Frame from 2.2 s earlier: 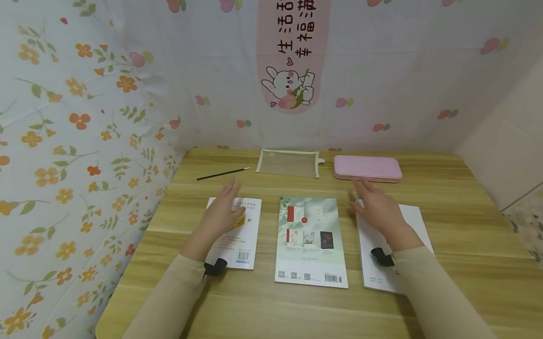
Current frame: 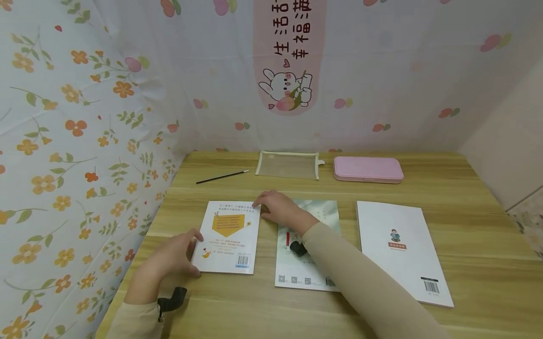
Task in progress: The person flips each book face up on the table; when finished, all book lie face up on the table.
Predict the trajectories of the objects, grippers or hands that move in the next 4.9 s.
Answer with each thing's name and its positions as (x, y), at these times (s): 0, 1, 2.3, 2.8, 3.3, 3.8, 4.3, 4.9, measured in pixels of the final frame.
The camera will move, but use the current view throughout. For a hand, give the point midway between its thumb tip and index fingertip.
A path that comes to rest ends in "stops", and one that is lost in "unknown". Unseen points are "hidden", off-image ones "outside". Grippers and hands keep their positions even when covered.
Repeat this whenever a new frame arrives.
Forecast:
small book with orange bear cover: (227, 235) (226, 236) (223, 200) (220, 193) (224, 205) (227, 220) (231, 226) (232, 226)
left hand: (203, 259) (203, 259) (184, 214) (175, 201) (180, 206) (188, 225) (196, 244) (200, 223)
right hand: (259, 212) (257, 209) (269, 190) (268, 183) (267, 191) (264, 203) (264, 203) (265, 217)

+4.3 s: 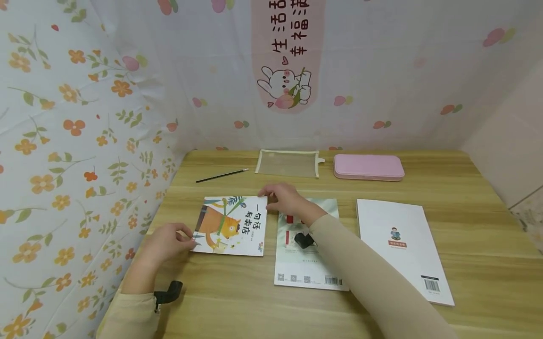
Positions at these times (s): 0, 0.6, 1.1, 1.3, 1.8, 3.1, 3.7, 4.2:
left hand: (196, 242) (199, 222) (207, 200) (210, 200) (205, 205) (191, 234) (194, 247) (194, 254)
right hand: (263, 202) (264, 215) (262, 241) (262, 245) (264, 242) (267, 215) (264, 206) (260, 209)

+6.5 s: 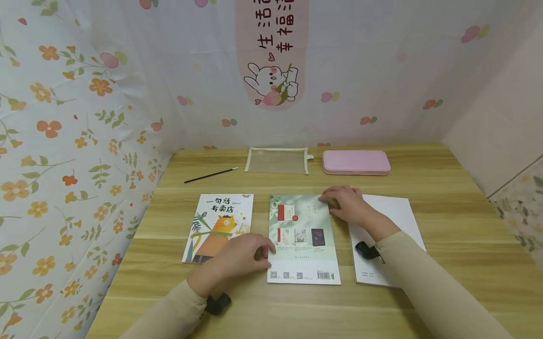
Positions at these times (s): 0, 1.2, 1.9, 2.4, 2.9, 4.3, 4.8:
white magazine with dark picture and green back: (302, 237) (301, 237) (300, 235) (300, 228) (297, 221) (295, 193) (293, 203)
left hand: (275, 261) (274, 274) (272, 272) (264, 263) (255, 242) (245, 218) (244, 220)
right hand: (328, 206) (328, 204) (331, 205) (336, 202) (340, 191) (347, 176) (341, 186)

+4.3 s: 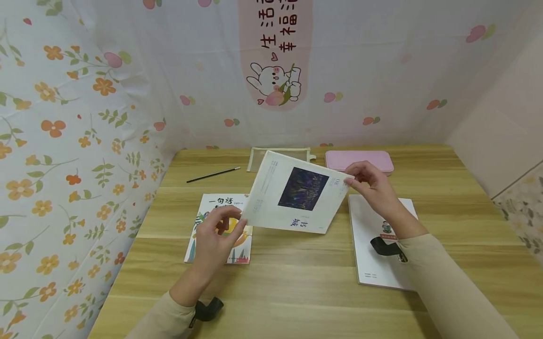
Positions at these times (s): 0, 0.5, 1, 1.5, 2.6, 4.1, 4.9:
white magazine with dark picture and green back: (297, 193) (296, 203) (297, 207) (296, 215) (299, 229) (298, 230) (298, 234)
left hand: (247, 218) (247, 220) (253, 233) (262, 248) (271, 264) (255, 222) (256, 243)
right hand: (350, 176) (344, 186) (338, 188) (330, 190) (327, 203) (346, 236) (342, 217)

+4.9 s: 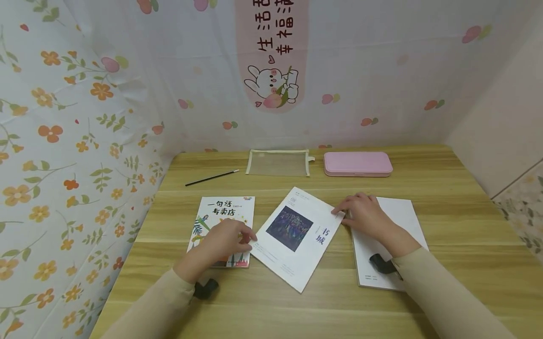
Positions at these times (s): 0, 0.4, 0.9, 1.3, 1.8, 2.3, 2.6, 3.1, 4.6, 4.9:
left hand: (255, 246) (260, 256) (266, 264) (271, 267) (281, 253) (313, 248) (336, 256) (360, 267) (365, 275) (362, 274)
right hand: (341, 219) (337, 211) (332, 203) (330, 201) (350, 204) (385, 209) (403, 208) (417, 210) (418, 210) (422, 211)

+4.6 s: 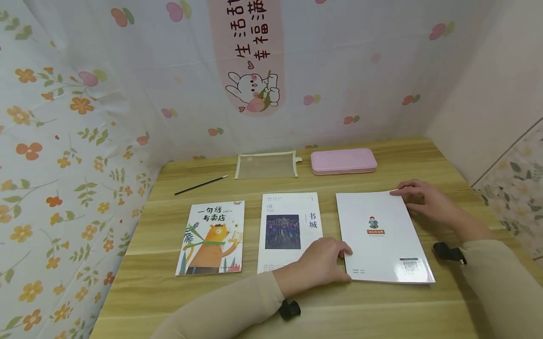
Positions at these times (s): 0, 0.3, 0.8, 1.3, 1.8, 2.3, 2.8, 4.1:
large book with red illustrated cover and white back: (381, 235) (381, 232) (383, 228) (386, 216) (384, 201) (378, 194) (384, 193) (380, 224)
left hand: (354, 269) (351, 269) (349, 260) (346, 242) (342, 223) (337, 217) (340, 216) (347, 246)
right hand: (402, 203) (406, 203) (412, 202) (422, 191) (430, 179) (432, 175) (434, 174) (410, 201)

